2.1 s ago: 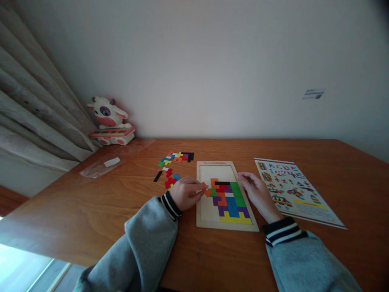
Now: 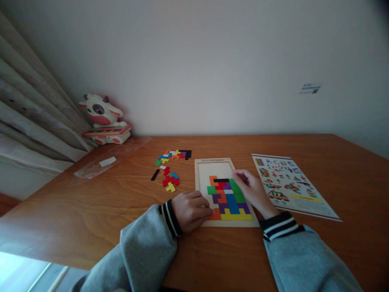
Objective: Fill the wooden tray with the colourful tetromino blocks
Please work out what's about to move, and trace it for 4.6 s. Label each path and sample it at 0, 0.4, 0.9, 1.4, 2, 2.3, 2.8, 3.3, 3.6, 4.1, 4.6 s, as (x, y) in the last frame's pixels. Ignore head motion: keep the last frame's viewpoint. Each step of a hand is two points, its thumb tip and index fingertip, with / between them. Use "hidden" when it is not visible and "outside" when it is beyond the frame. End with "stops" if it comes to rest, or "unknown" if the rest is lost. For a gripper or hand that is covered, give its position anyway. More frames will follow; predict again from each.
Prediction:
orange U-shaped block: (215, 216) (214, 216) (213, 216) (213, 216) (213, 216) (213, 216) (208, 213) (205, 207) (204, 208) (205, 212) (205, 212)
orange T-shaped block: (176, 157) (176, 157) (176, 157) (176, 157) hidden hidden hidden hidden hidden (175, 166) (178, 166)
left hand: (208, 216)/(214, 213) (207, 209)/(214, 207) (182, 178)/(179, 169) (179, 174)/(173, 166) (182, 169)/(181, 161) (180, 168)/(181, 164) stops
right hand: (233, 175)/(232, 174) (232, 176)/(231, 176) (232, 177)/(231, 177) (231, 177)/(230, 178) (231, 177)/(230, 178) (222, 189)/(222, 184) (209, 216)/(205, 212) (206, 207)/(207, 202) (206, 214)/(209, 203) (208, 197)/(210, 196) (220, 183)/(219, 184)

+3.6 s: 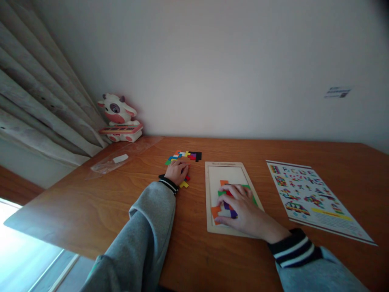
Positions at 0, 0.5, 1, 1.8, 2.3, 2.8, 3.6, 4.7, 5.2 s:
orange T-shaped block: hidden (185, 167) (189, 167) (229, 194) (223, 199) (222, 208) (224, 212) (220, 212) (220, 212)
left hand: (188, 167)/(190, 165) (190, 169)/(188, 164) (190, 168)/(189, 166) (224, 199)/(224, 193) (215, 196)/(219, 193) (220, 203)/(220, 200) (221, 225)/(230, 220) (205, 192)/(209, 188) (194, 183)/(194, 176)
right hand: (217, 219)/(220, 208) (220, 202)/(222, 201) (233, 189)/(232, 189) (226, 198)/(224, 198) (226, 202)/(222, 200) (223, 205)/(223, 205) (227, 200)/(225, 200) (230, 194)/(227, 194) (235, 189)/(232, 188)

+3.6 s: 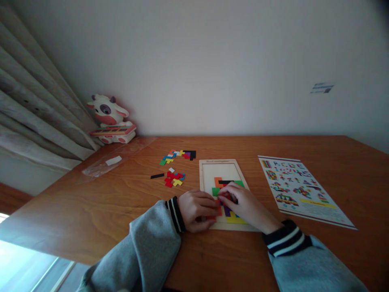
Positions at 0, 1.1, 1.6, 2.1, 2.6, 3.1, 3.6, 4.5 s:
blue L-shaped block: (182, 176) hidden hidden hidden hidden (219, 198) (225, 217) (224, 218)
left hand: (215, 221)/(223, 216) (198, 190)/(203, 186) (189, 181)/(189, 174) (183, 180)/(187, 177) (187, 177)/(192, 175) (214, 210)/(227, 208) (214, 207)/(224, 201) (220, 222)/(227, 219)
right hand: (221, 197)/(219, 197) (223, 191)/(220, 190) (228, 185)/(225, 184) (229, 185)/(226, 184) (232, 180)/(229, 179) (219, 194)/(216, 196) (218, 207)/(221, 201) (237, 178)/(235, 176)

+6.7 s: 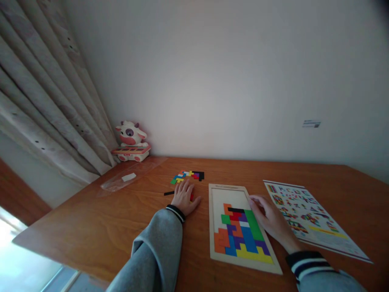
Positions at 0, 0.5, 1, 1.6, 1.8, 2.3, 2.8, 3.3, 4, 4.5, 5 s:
blue zigzag block: (177, 178) (177, 178) (177, 178) (181, 182) (182, 184) (184, 189) (182, 191) (220, 218) (221, 227) stops
purple block: (196, 174) (196, 177) (196, 180) (196, 184) stops
left hand: (199, 197)/(194, 185) (207, 190)/(204, 178) (204, 192)/(203, 185) (187, 187)/(185, 180) (185, 192)/(185, 187) (179, 193)/(185, 189) (182, 192)/(184, 187) (218, 215)/(218, 215) (216, 223)/(224, 221) (219, 226)/(222, 224) (177, 195)/(178, 195)
right hand: (251, 202)/(249, 199) (247, 190)/(246, 193) (248, 192)/(247, 194) (248, 194)/(247, 196) stops

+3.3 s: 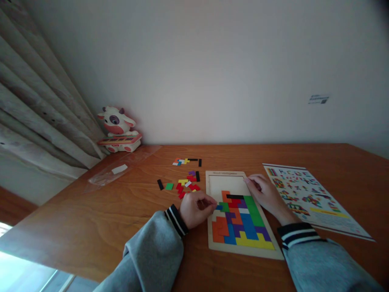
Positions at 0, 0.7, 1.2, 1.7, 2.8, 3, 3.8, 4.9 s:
blue zigzag block: (218, 207) (219, 215) stops
green square block: (170, 186) (170, 186) (170, 186) hidden hidden (176, 186) (218, 205) (219, 208)
left hand: (215, 205)/(216, 204) (214, 213)/(222, 210) (217, 216)/(221, 213) (172, 186)/(173, 185) (176, 185)/(178, 183) (176, 186)/(177, 183) (214, 201)/(221, 200) (222, 214)/(223, 215)

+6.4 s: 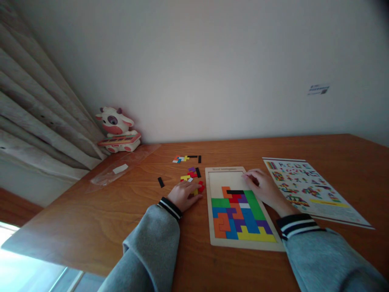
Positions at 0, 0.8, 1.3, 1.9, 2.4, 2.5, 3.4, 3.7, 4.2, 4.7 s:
yellow T-shaped block: (196, 192) (208, 194) (214, 195) stops
left hand: (202, 196)/(202, 187) (201, 188)/(206, 186) (208, 194)/(218, 192) (209, 201)/(220, 196) (205, 194)/(214, 189) (201, 186)/(204, 179) (201, 187)/(200, 186) (200, 187)/(200, 184) (202, 190)/(204, 185) (199, 186)/(202, 184)

